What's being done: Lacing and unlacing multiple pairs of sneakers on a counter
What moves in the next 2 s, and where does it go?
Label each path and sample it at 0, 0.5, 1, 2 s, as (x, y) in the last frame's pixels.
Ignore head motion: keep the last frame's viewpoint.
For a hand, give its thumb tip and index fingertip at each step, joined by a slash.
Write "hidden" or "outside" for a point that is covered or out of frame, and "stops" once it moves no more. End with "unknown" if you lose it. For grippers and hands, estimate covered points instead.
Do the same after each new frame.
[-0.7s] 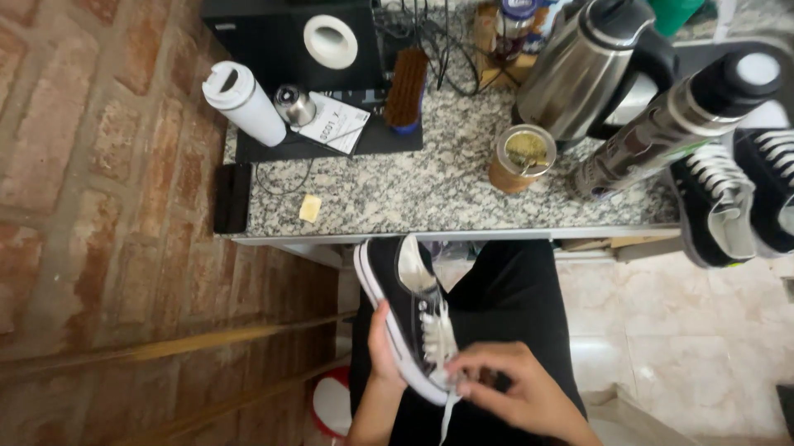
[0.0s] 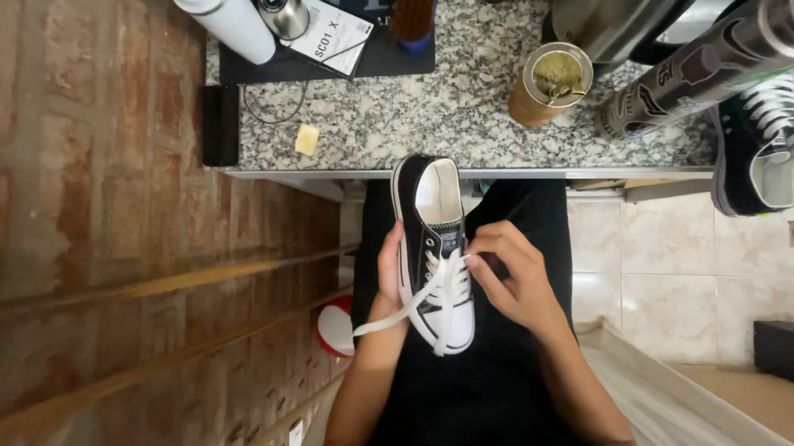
black canvas sneaker with white toe cap: (433, 253) (419, 251) (407, 235) (404, 236)
white shoelace: (445, 280) (442, 277) (441, 251) (445, 260)
left hand: (402, 219)/(435, 208) (394, 223)/(428, 221) (382, 216)/(410, 199) (405, 239)/(391, 216)
right hand: (469, 258)/(468, 259) (495, 288)/(516, 306) (592, 242)/(602, 267) (449, 275)/(453, 273)

